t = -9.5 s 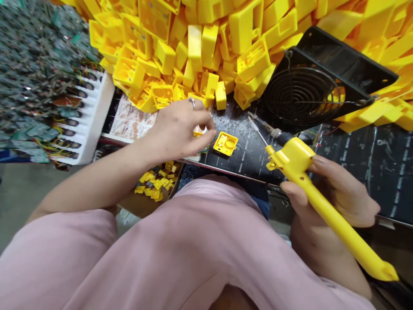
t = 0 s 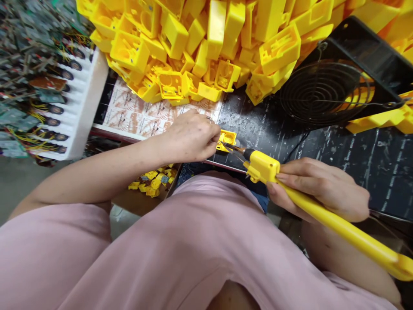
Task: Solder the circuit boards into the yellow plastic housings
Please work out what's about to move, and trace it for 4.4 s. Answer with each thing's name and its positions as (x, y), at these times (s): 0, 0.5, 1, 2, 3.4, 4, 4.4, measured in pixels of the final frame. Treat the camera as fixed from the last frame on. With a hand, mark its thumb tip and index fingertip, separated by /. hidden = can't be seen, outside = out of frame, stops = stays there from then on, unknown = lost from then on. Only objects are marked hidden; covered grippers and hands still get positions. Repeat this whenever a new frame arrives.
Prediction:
yellow soldering gun: hidden (282, 160) (282, 159) (257, 161) hidden (320, 138) (310, 136)
yellow plastic housing: (208, 91) (208, 91) (208, 91) (208, 91) (208, 91) (237, 105) (247, 137)
left hand: (209, 140)/(206, 143) (208, 140)/(205, 142) (208, 140)/(206, 144) (213, 133)/(213, 135) (195, 130)/(210, 121) (225, 115)/(233, 109) (235, 129)/(250, 119)

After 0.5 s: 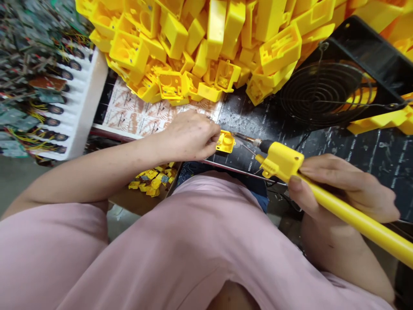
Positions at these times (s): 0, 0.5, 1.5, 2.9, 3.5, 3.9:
yellow soldering gun: (283, 162) (283, 160) (257, 163) hidden (321, 140) (311, 138)
yellow plastic housing: (208, 91) (208, 91) (208, 91) (208, 91) (238, 105) (248, 138)
left hand: (208, 141)/(206, 143) (209, 140)/(207, 144) (214, 133)/(214, 135) (195, 130)/(210, 121) (226, 116)/(234, 109) (236, 130)/(251, 120)
right hand: (282, 172)/(293, 170) (286, 169)/(312, 149) (252, 176)/(268, 182) unknown

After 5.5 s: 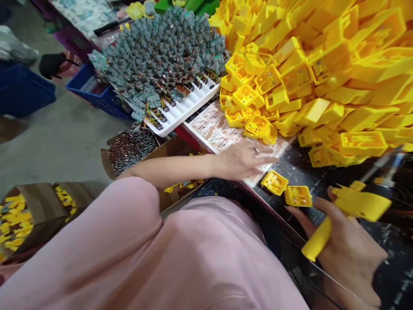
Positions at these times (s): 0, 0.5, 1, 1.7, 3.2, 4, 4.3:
yellow soldering gun: (360, 203) (345, 198) (329, 180) (341, 199) hidden (310, 218) (340, 234)
yellow plastic housing: (298, 196) (297, 196) (294, 188) (301, 194) (306, 195) stops
left hand: (257, 165)/(268, 154) (186, 75)/(187, 77) (264, 117)/(255, 117) (257, 166)/(254, 159) (271, 169)/(263, 171) stops
right hand: (297, 202)/(312, 196) (292, 198)/(299, 192) (279, 189)/(289, 178) (290, 195)/(299, 194) unknown

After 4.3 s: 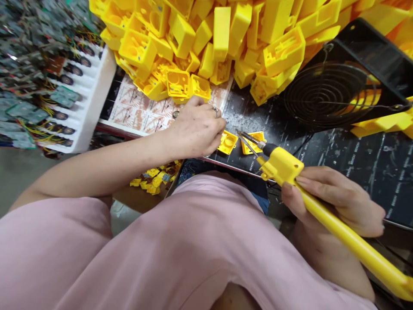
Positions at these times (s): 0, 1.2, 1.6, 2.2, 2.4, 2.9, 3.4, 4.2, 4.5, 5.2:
yellow soldering gun: (284, 167) (259, 173) (254, 174) (331, 146) (318, 133) (301, 133) (269, 116) (265, 134) (257, 138) (316, 170)
yellow plastic housing: (253, 143) (253, 143) (253, 143) (253, 143) (253, 143) (251, 153) (217, 151) hidden hidden (222, 147)
small circuit board with wires: hidden hidden hidden hidden (190, 114) (190, 114) (190, 120) (212, 161) (214, 159) hidden
left hand: (217, 133)/(213, 136) (214, 139)/(209, 143) (215, 141)/(210, 144) (214, 138)/(214, 135) (209, 151)/(208, 152) (187, 123)/(192, 119) (182, 120)/(176, 125) (219, 149)/(224, 142) (218, 146)/(213, 144) (214, 141)/(213, 145)
right hand: (271, 178)/(283, 185) (257, 185)/(272, 188) (262, 190)/(269, 197) (281, 172)/(302, 150) (272, 157)/(280, 140) (246, 164)/(256, 147) (221, 152)/(228, 141) (221, 160)/(237, 156) (218, 165)/(229, 159) (342, 202)/(335, 149)

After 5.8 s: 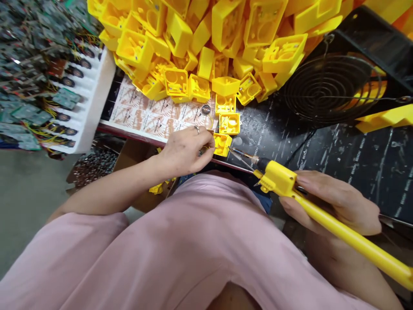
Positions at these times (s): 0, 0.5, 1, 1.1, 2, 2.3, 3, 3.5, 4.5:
yellow soldering gun: (279, 179) (269, 176) (265, 172) (263, 172) (283, 165) (285, 165) (265, 164) (256, 165) hidden
left hand: (210, 146)/(210, 148) (209, 145)/(209, 149) (212, 144)/(209, 147) (212, 144)/(209, 147) (214, 143)/(208, 149) (211, 140)/(210, 144) (210, 134)/(210, 134) (214, 135)/(211, 135) (214, 133)/(209, 135)
right hand: (277, 194)/(297, 177) (272, 193)/(280, 175) (269, 191)/(274, 189) (267, 190)/(273, 187) (279, 178)/(300, 156) (277, 176)/(311, 158) (260, 179)/(275, 177) (251, 181)/(265, 184) unknown

